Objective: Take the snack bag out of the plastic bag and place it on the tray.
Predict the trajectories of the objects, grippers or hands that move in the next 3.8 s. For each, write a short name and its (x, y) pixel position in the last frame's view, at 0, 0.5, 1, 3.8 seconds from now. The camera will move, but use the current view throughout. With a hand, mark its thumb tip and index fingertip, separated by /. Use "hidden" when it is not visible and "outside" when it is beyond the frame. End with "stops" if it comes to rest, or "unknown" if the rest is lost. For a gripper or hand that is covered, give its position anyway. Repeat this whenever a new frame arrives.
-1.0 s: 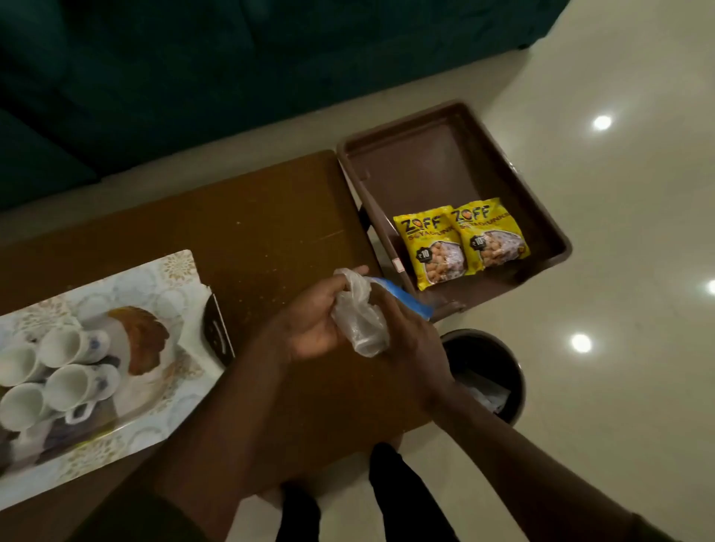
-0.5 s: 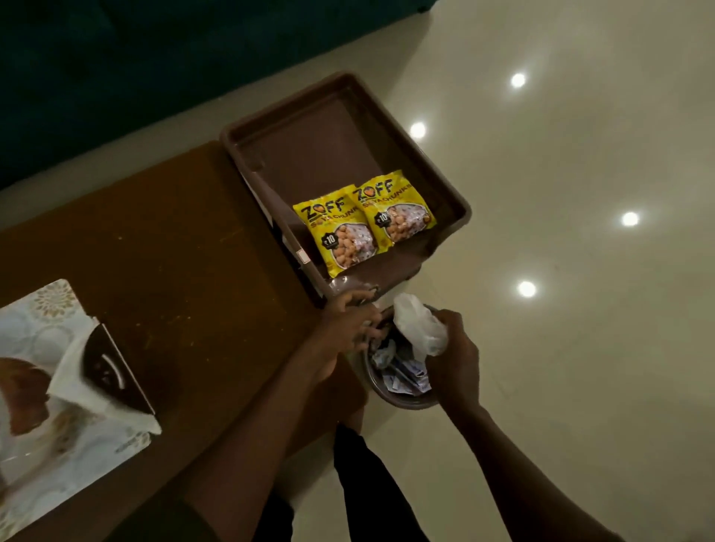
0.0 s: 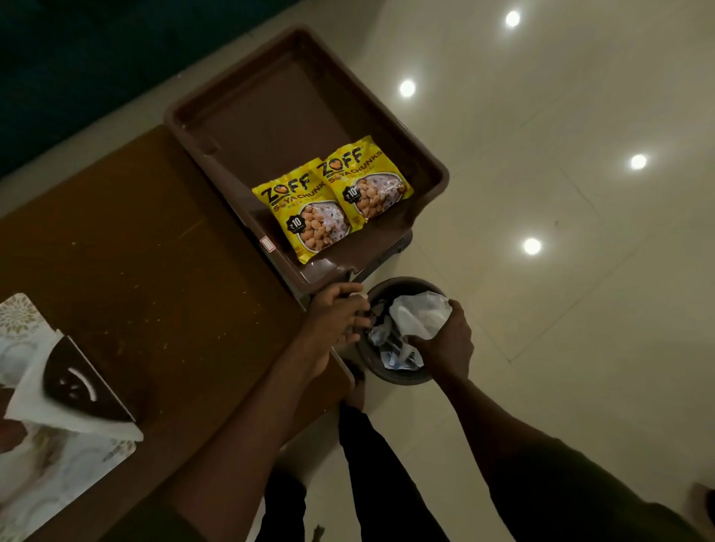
clear plastic bag with blue zip: (420, 317) (403, 341) (403, 341) hidden
yellow Zoff snack bag: (306, 211) (306, 211) (312, 213) outside
yellow Zoff snack bag: (368, 181) (368, 181) (361, 181) (63, 377)
left hand: (367, 298)/(365, 287) (330, 281)/(333, 275) (298, 185)/(270, 180) outside
right hand: (406, 334)/(445, 304) (433, 284)/(434, 272) (372, 150)/(378, 137) outside

